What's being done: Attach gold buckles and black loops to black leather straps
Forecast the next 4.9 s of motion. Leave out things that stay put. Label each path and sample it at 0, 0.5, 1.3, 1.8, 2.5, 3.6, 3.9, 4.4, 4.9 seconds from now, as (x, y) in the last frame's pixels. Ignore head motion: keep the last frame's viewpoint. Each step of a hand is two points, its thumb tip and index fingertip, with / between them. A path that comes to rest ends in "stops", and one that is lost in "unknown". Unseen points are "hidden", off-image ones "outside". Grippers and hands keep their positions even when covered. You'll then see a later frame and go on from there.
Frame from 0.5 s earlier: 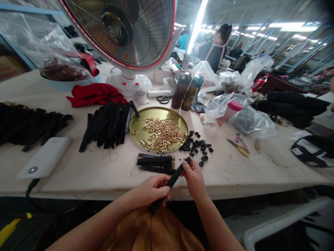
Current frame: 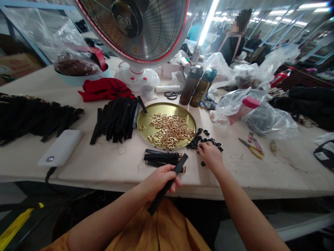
black leather strap: (169, 184) (166, 185) (174, 183) (170, 179) (173, 180) (174, 181) (182, 177) (176, 181) (175, 186)
small black loop: (203, 164) (200, 156) (197, 162) (195, 165) (223, 161) hidden hidden hidden hidden
small black loop: hidden hidden hidden hidden hidden (221, 159) (202, 167) (191, 174) (186, 181)
left hand: (178, 175)/(180, 172) (175, 176)/(178, 173) (183, 178)/(185, 179) (181, 173)/(181, 176) (183, 177)/(182, 180) (184, 180)/(184, 182) (192, 173)/(189, 181) (184, 181)/(183, 189) (184, 184)/(184, 189)
right hand: (200, 147)/(200, 146) (201, 158)/(199, 155) (199, 163)/(197, 157) (195, 165)/(194, 166) (220, 161)/(218, 160) (219, 161)/(220, 156) (206, 168)/(202, 163) (194, 175)/(191, 169) (189, 181)/(186, 177)

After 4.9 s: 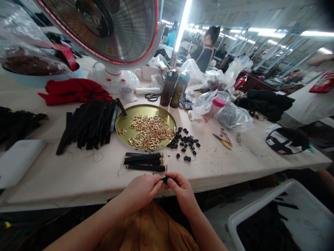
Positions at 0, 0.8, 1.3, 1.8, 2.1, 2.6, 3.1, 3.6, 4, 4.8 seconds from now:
black leather strap: (156, 186) (157, 185) (158, 191) (156, 208) (151, 221) (131, 197) (131, 176) (137, 173) (125, 177) (149, 186)
small black loop: (166, 180) (166, 179) (167, 185) (164, 200) (160, 212) (138, 188) (137, 169) (142, 168) (130, 165) hidden
gold buckle: hidden hidden hidden hidden hidden hidden hidden hidden (160, 138) (165, 183)
left hand: (163, 183)/(165, 188) (165, 182)/(164, 189) (164, 189)/(164, 198) (162, 208)/(166, 185) (160, 221)/(167, 211) (138, 194)/(139, 200) (137, 171)/(140, 176) (140, 172)/(143, 178) (139, 171)/(137, 175) (166, 178)/(160, 181)
right hand: (168, 180)/(166, 176) (167, 182)/(165, 178) (169, 185)/(169, 185) (168, 199)/(164, 201) (173, 196)/(174, 205) (162, 163)/(160, 167) (158, 137)/(159, 139) (161, 136)/(161, 137) (161, 138)/(160, 144) (169, 181)/(166, 182)

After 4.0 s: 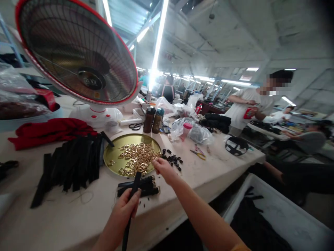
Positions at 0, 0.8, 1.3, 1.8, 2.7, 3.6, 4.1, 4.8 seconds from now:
black leather strap: (131, 200) (153, 204) (152, 209) (154, 210) (152, 211) (153, 217) (158, 207) (155, 200)
gold buckle: (153, 161) (165, 198) (168, 192) (167, 192) (165, 191) (159, 206) (159, 204) (160, 194)
left hand: (144, 191)/(141, 197) (165, 192)/(161, 198) (159, 203)/(157, 212) (163, 194)/(163, 199) (158, 205)/(159, 211) (163, 206)/(159, 215) (165, 204)/(159, 214) (162, 198)/(159, 199)
right hand: (154, 161)/(154, 166) (168, 194)/(165, 197) (171, 192)/(168, 192) unknown

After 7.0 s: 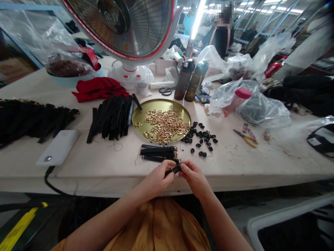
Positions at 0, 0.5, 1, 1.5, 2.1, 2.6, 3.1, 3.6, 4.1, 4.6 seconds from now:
black leather strap: (168, 173) (170, 177) (168, 186) (167, 187) (165, 197) (162, 209) (163, 214) (162, 220) (162, 223) (161, 219)
gold buckle: (177, 172) (173, 174) (179, 182) (182, 183) (181, 197) (179, 205) (177, 213) (177, 217) hidden hidden
small black loop: (176, 169) hidden hidden hidden (170, 198) (167, 209) (167, 214) (166, 220) (166, 223) (166, 219)
left hand: (173, 173)/(177, 169) (174, 178)/(175, 172) (175, 187)/(173, 186) (173, 192)/(171, 185) (167, 202)/(170, 198) (163, 215)/(172, 207) (165, 217)/(165, 214) (163, 219)/(166, 220) (164, 219)/(165, 222) (165, 226)/(164, 229)
right hand: (181, 165)/(180, 165) (180, 173)/(176, 174) (180, 186)/(178, 189) (178, 183)/(178, 177) (175, 198)/(175, 198) (172, 209)/(172, 210) (170, 212)/(172, 212) (169, 217)/(171, 216) (169, 220)/(169, 220) (169, 221)/(165, 215)

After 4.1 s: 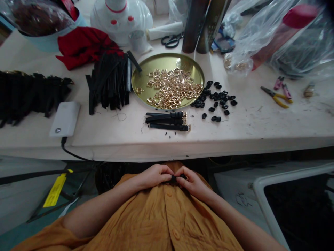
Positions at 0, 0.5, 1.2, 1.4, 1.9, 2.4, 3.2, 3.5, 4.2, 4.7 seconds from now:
black leather strap: (171, 179) (169, 177) (169, 176) (170, 176) (171, 181) (170, 179) (171, 164) (166, 116) (162, 123) (162, 123)
black leather strap: hidden hidden hidden hidden hidden hidden hidden hidden (88, 86) (172, 132)
gold buckle: hidden hidden hidden hidden hidden hidden hidden (184, 114) (182, 121) (182, 121)
small black loop: (174, 179) (174, 177) (172, 176) (173, 176) (174, 178) (174, 180) (176, 132) (176, 115) hidden hidden
left hand: (172, 177)/(173, 179) (173, 182)/(173, 184) (170, 181)/(171, 184) (173, 179)/(169, 184) (173, 182)/(172, 188) (175, 184)/(173, 187) (177, 166)/(174, 164) (166, 120)/(163, 122) (100, 79)/(97, 80) (167, 136)/(175, 127)
right hand: (177, 178)/(177, 178) (177, 178)/(173, 174) (177, 175)/(174, 169) (177, 176)/(174, 169) (176, 182)/(171, 175) (177, 181)/(173, 171) (180, 161)/(176, 151) (181, 119)/(183, 111) (182, 130)/(187, 117) (197, 125)/(196, 120)

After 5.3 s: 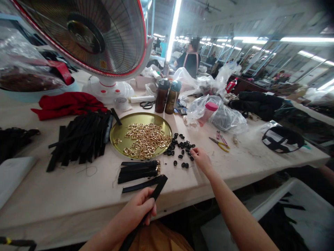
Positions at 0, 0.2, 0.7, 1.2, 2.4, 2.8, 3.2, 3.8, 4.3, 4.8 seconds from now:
black leather strap: (146, 209) (144, 208) (142, 228) (144, 204) (143, 211) (143, 210) (140, 206) (126, 201) (128, 205) (129, 214)
small black loop: (190, 152) (187, 150) (189, 153) (165, 185) (156, 196) (154, 193) (148, 198) (137, 186) (139, 191) (140, 199)
left hand: (157, 199)/(158, 197) (157, 195)/(158, 195) (155, 209)/(160, 203) (150, 200)/(155, 200) (153, 201)/(155, 209) (153, 198)/(153, 208) (147, 202)/(147, 182) (138, 189)/(138, 200) (140, 195)/(139, 206) (139, 204)/(139, 213)
right hand: (192, 150)/(193, 151) (188, 150)/(188, 150) (190, 156)/(188, 152) (167, 185)/(166, 183) (160, 194)/(157, 192) (158, 196)/(157, 195) (151, 200)/(150, 197) (162, 154)/(161, 154) (162, 147)/(162, 149) (163, 147)/(163, 149)

